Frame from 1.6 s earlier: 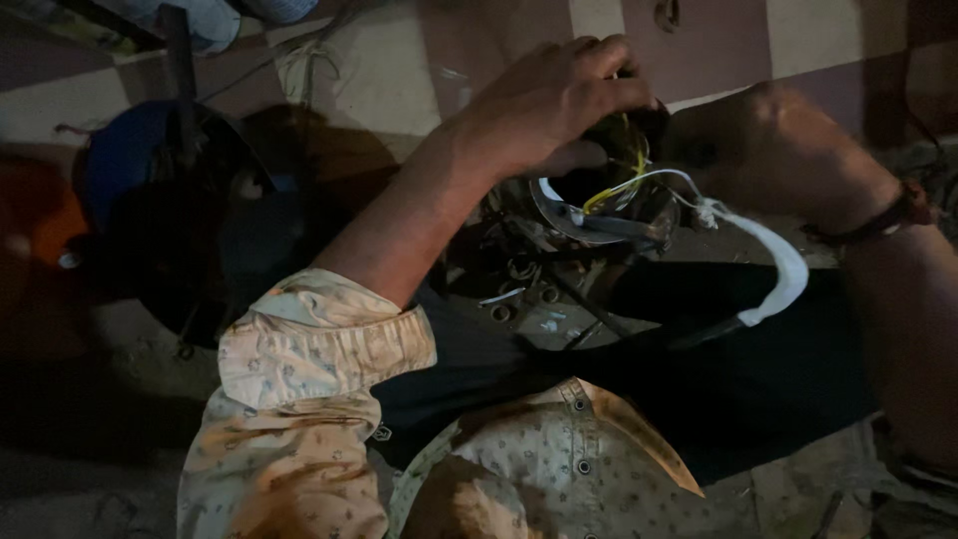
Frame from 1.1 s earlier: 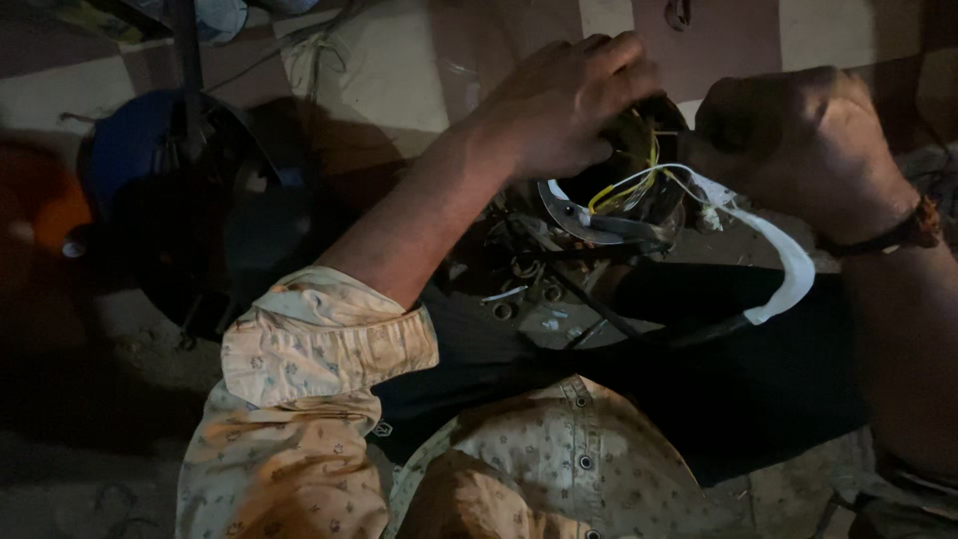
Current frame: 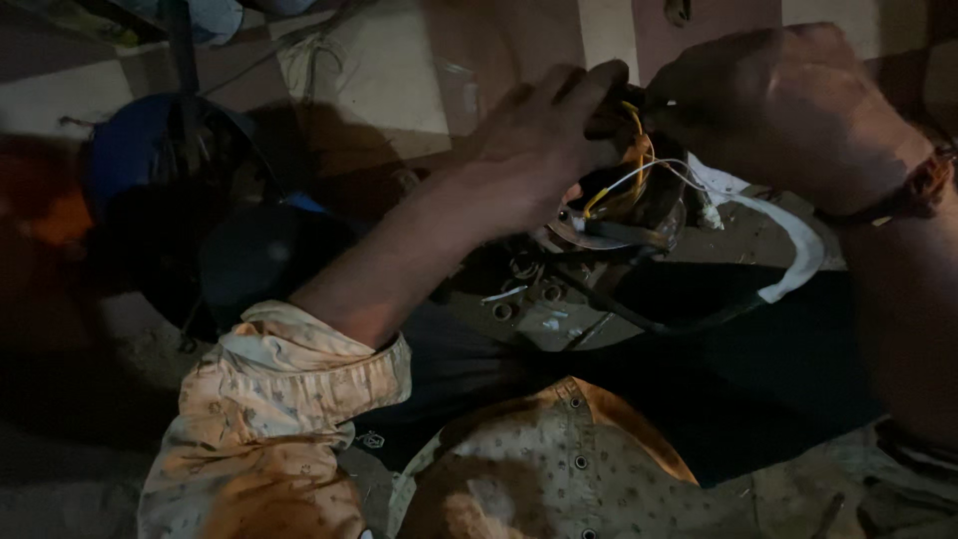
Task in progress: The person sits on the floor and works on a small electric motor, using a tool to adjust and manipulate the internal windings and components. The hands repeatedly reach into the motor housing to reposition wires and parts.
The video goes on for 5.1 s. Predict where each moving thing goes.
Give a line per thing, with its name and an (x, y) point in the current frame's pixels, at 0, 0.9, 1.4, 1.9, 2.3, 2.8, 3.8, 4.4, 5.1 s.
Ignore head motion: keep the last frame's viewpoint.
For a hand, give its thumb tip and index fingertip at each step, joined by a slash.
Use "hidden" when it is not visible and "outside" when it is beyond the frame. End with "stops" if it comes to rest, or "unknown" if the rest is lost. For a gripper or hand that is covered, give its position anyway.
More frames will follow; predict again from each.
black cable with white sleeve: (805, 255) (805, 255) (805, 255) (805, 255) (805, 255) (805, 255) (790, 179) (782, 160) (763, 164)
left hand: (558, 181)/(625, 150) (584, 167)/(604, 158) (579, 170)/(618, 148) (575, 174)/(624, 160) (551, 117)/(526, 131) (582, 108)/(575, 99) (575, 125)/(581, 108) (569, 141)/(552, 139) (547, 173)/(544, 162)
right hand: (655, 114)/(665, 99) (735, 203)/(711, 170) (709, 192)/(692, 169) (681, 147)/(670, 123) (671, 140)/(671, 127) (667, 122)/(671, 113) (748, 171)/(747, 132) (697, 161)/(721, 146) (678, 152)/(682, 122)

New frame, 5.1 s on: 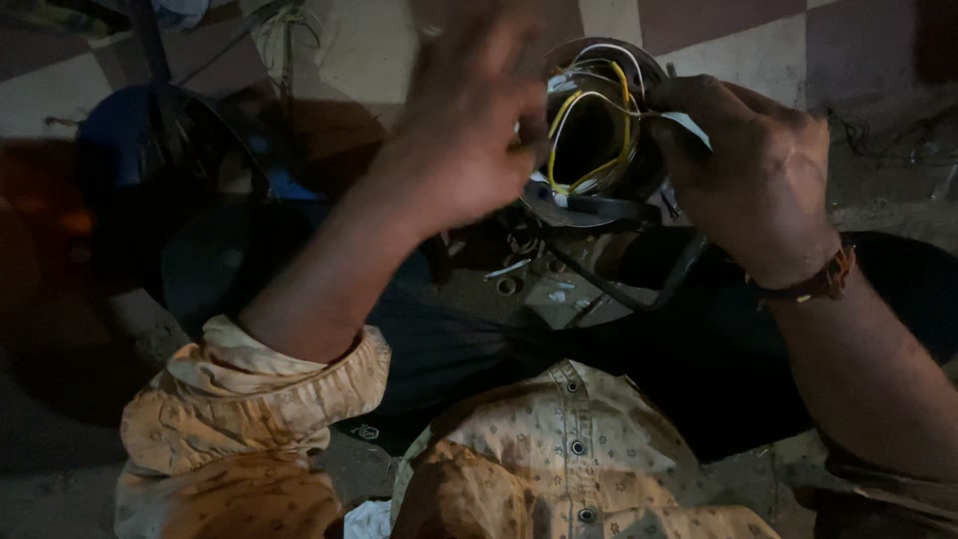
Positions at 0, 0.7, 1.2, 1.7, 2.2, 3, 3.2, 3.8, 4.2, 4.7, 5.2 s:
round electric motor housing with windings: (594, 132) (589, 133) (584, 123) (599, 127) (591, 123) (580, 123) (580, 122) (574, 119) (585, 125) (593, 123) (599, 136)
black cable with white sleeve: (698, 135) (665, 161) (688, 92) (693, 231) (670, 243) (716, 114) (711, 119) (696, 122) (681, 124) (670, 117) (652, 120)
left hand: (523, 149)/(519, 138) (584, 67)/(597, 68) unknown
right hand: (652, 117)/(652, 84) (668, 112)/(659, 105) (663, 90)/(690, 36) (685, 88)/(692, 74) (659, 90)/(676, 33) (673, 110)/(699, 102) (676, 112)/(696, 104) (668, 122)/(697, 109) (656, 125)/(693, 101) (646, 125)/(691, 95) (645, 126)/(704, 54)

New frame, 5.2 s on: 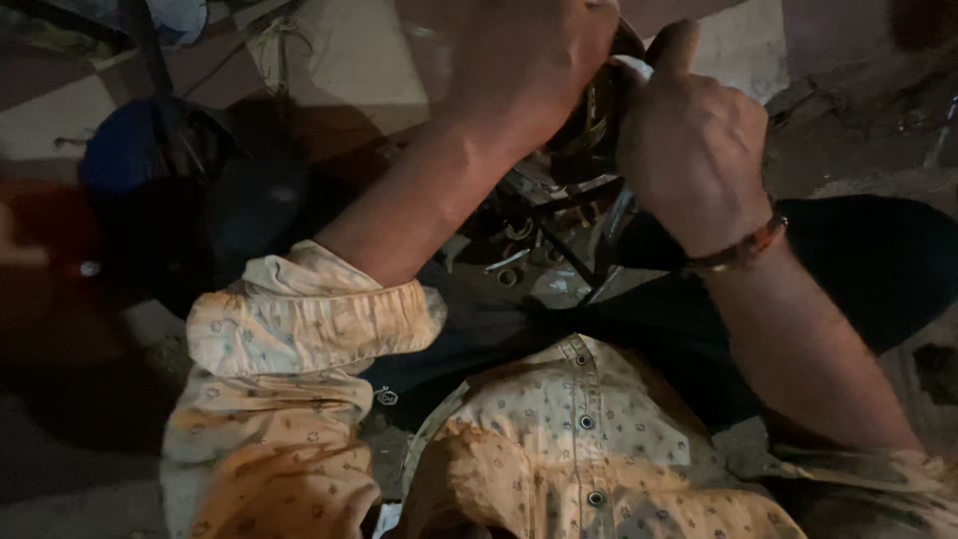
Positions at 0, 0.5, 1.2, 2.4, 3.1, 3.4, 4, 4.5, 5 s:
black cable with white sleeve: (641, 69) (693, 115) (705, 129) (707, 117) (701, 117) (707, 118) (714, 98) (702, 100) (685, 117)
left hand: (582, 24)/(573, 41) (600, 37)/(590, 55) (606, 55)/(616, 6) (588, 34)/(593, 22) (583, 26)/(586, 30) (584, 29)/(570, 29) (603, 30)/(591, 18) (603, 23)/(586, 40) (604, 5)/(586, 28)
right hand: (636, 90)/(691, 12) (647, 238)/(702, 189) (667, 219)/(733, 164) (671, 202)/(708, 145) (677, 188)/(723, 139) (680, 190)/(722, 134) (705, 166)/(721, 96) (694, 169)/(696, 98) (675, 190)/(681, 115)

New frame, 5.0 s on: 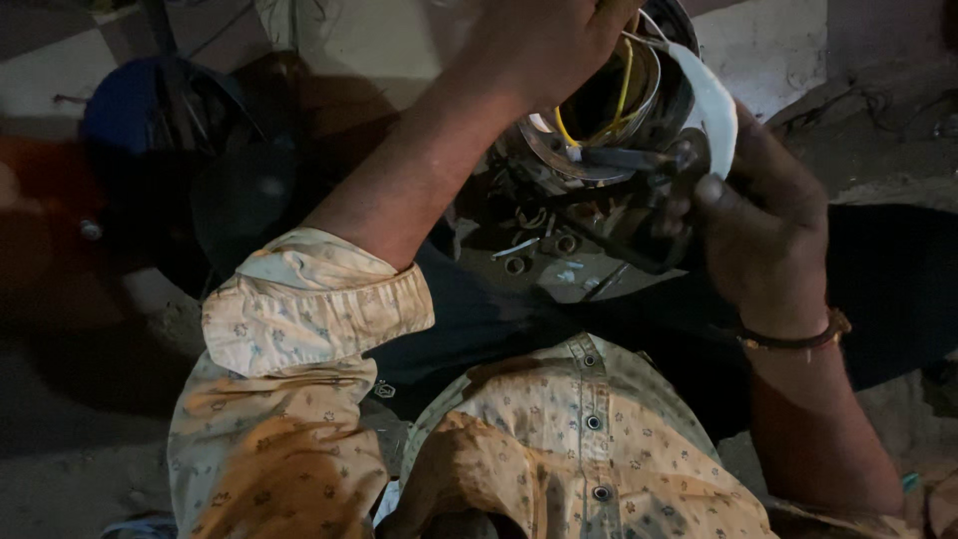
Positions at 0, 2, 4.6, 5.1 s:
round electric motor housing with windings: (606, 90) (607, 93) hidden (614, 110)
black cable with white sleeve: (717, 111) (706, 55) (663, 107) (667, 120)
left hand: outside/(613, 19) (654, 19)/(639, 19) unknown
right hand: (702, 186)/(712, 109) (699, 130)/(746, 38) (672, 168)/(686, 85) (668, 225)/(694, 180)

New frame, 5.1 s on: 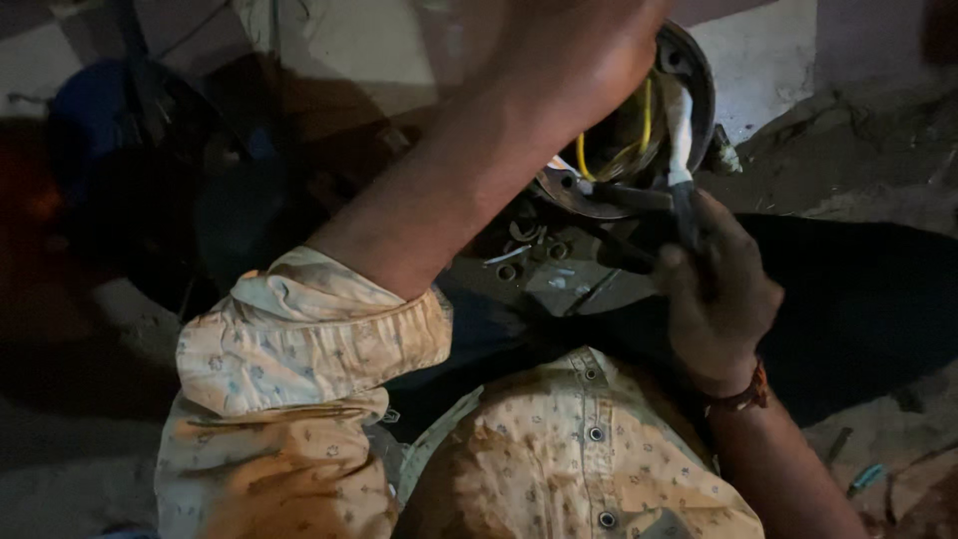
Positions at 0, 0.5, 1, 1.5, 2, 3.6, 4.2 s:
round electric motor housing with windings: (623, 123) (630, 137) (629, 135) (626, 123) (625, 144) (625, 99) (625, 99)
black cable with white sleeve: (680, 138) (684, 140) (682, 131) (676, 133) (705, 172) (671, 124) (666, 115)
left hand: (652, 10)/(661, 10) outside (659, 0)/outside (661, 20)/outside (718, 70)/(733, 83) outside outside/(571, 3)
right hand: (675, 245)/(706, 201) (699, 222)/(712, 212) (694, 173)/(710, 180) (685, 159)/(724, 128) (720, 219)/(702, 240) (677, 158)/(685, 182) (667, 147)/(676, 164)

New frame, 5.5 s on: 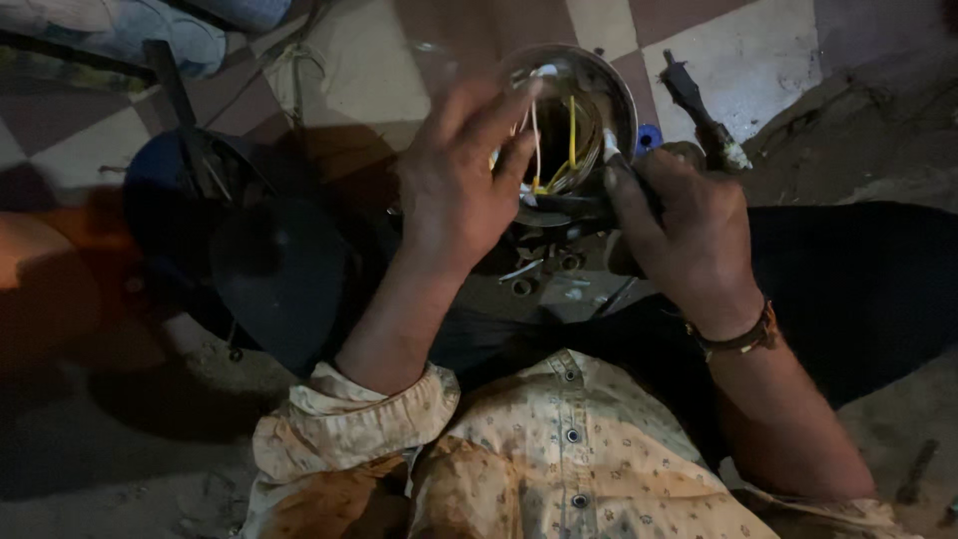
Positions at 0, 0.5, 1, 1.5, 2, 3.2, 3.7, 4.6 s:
round electric motor housing with windings: (557, 136) (557, 136) (557, 136) (559, 183) (556, 167) (588, 162) (581, 154) (568, 170)
black cable with white sleeve: (609, 144) (616, 147) (617, 170) (621, 188) (619, 183) (629, 172) hidden hidden
left hand: (530, 152)/(528, 102) (525, 116)/(555, 86) (542, 144)/(545, 144) (558, 180)/(563, 162) (580, 91)/(570, 34) (569, 176)/(533, 166) (583, 161)/(543, 156) (534, 172)/(536, 154)
right hand: (614, 176)/(633, 192) (622, 190)/(635, 210) (620, 211)/(637, 213) (620, 228)/(641, 235) (643, 229)/(657, 226) (625, 199)/(649, 200) (627, 183)/(639, 176) (595, 185)/(602, 148)

